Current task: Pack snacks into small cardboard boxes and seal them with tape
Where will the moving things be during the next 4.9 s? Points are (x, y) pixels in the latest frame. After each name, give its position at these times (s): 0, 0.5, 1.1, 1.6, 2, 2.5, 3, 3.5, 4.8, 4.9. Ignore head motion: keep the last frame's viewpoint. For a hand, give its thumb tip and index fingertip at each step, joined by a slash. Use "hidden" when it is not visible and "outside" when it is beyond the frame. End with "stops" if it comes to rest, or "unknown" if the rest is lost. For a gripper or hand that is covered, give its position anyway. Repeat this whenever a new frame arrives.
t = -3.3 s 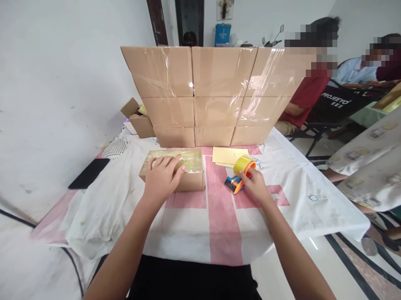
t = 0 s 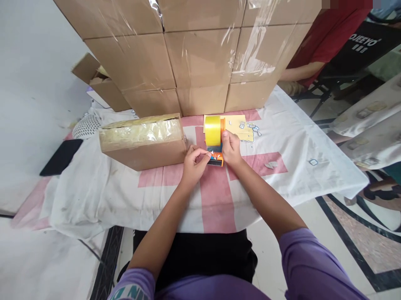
orange and blue tape dispenser with yellow roll: (214, 140) (215, 139) (219, 137) (229, 133) (232, 132) (229, 134) (225, 134) (230, 134) (244, 130) (250, 128)
strip of clear tape: hidden hidden (216, 153) (221, 165) (221, 170) (224, 174) (219, 172) (221, 175) (188, 175) (188, 174)
left hand: (210, 154)/(210, 157) (211, 152)/(207, 161) (216, 157)/(213, 153) (219, 172)/(218, 168) (219, 180)/(219, 177) (221, 184)/(221, 180) (217, 182)/(216, 178) (218, 185)/(219, 180) (182, 175)/(183, 176) (184, 175)/(184, 181)
right hand: (224, 132)/(220, 144) (223, 131)/(225, 144) (230, 126)/(229, 140) (242, 120)/(231, 131) (247, 117)/(234, 128) (234, 120)/(230, 120) (232, 125)/(231, 122) (240, 117)/(232, 122) (269, 108)/(251, 116) (269, 110)/(254, 117)

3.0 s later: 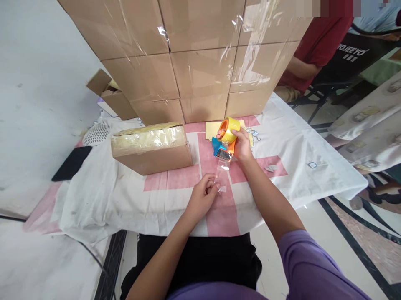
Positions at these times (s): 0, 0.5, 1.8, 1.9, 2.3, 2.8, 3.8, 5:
orange and blue tape dispenser with yellow roll: (226, 139) (231, 139) (243, 135) (249, 133) (251, 134) (255, 136) stops
strip of clear tape: (221, 175) (223, 177) (191, 178) (192, 177) (181, 179) (159, 194) (105, 158) (124, 141)
left hand: (220, 184)/(218, 180) (221, 187)/(221, 182) (186, 178)/(187, 179) (188, 178)/(188, 184) (177, 180)/(180, 193) (159, 199)/(163, 204) (106, 170)/(112, 159) (121, 156)/(112, 148)
right hand: (232, 131)/(231, 128) (239, 123)/(232, 127) (266, 114)/(249, 122) (265, 116)/(252, 122) unknown

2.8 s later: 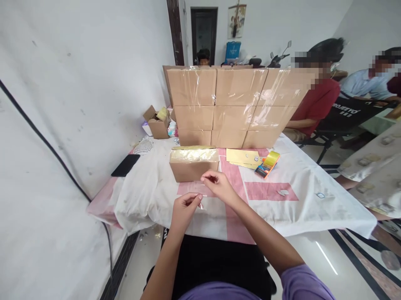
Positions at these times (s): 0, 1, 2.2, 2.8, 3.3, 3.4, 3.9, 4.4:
strip of clear tape: (202, 192) (174, 162) (175, 154) (176, 157) (175, 157) (174, 157) (177, 156) hidden
left hand: (202, 195)/(202, 201) (173, 170)/(172, 164) (173, 163)/(168, 157) (173, 160)/(171, 163) (172, 164)/(169, 166) (172, 165)/(169, 166) (177, 172)/(176, 173) (178, 175)/(176, 175)
right hand: (200, 180)/(201, 182) (172, 150)/(178, 157) (177, 149)/(180, 149) (177, 149)/(180, 149) (176, 149)/(180, 150) (175, 150)/(179, 150) (185, 142)/(184, 143) (256, 155)/(254, 155)

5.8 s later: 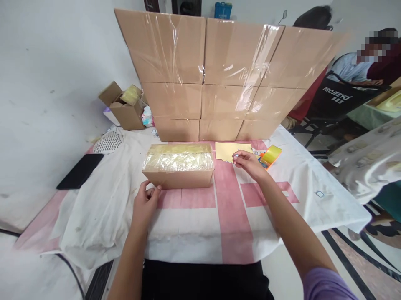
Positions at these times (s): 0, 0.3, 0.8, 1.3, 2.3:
small white label sticker: (236, 158) (234, 163) (229, 166) (222, 171) (209, 167)
right hand: (233, 158)/(234, 158) (236, 161)/(228, 159) (226, 168)/(226, 164) (221, 172)/(221, 170) (219, 170)/(212, 169)

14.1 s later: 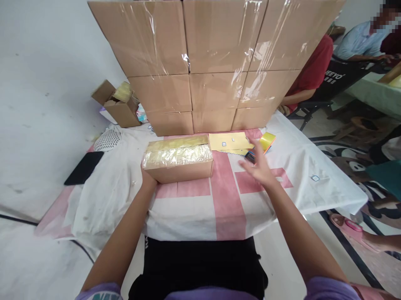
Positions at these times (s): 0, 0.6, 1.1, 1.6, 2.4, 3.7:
small taped cardboard box: (177, 159) (284, 122) (318, 121) (293, 113) (281, 110) hidden
small open cardboard box: (119, 105) (119, 105) (119, 105) (119, 105) (119, 105) (179, 185)
left hand: (155, 156)/(155, 156) (155, 154)/(161, 154) (163, 155)/(164, 156) (164, 156)/(166, 158) (147, 140)/(146, 137) (114, 221)/(120, 231)
right hand: (237, 160)/(245, 139) (275, 154)/(296, 135) (303, 134)/(352, 127) (275, 131)/(309, 120) (189, 150)/(190, 142) (188, 158)/(185, 140)

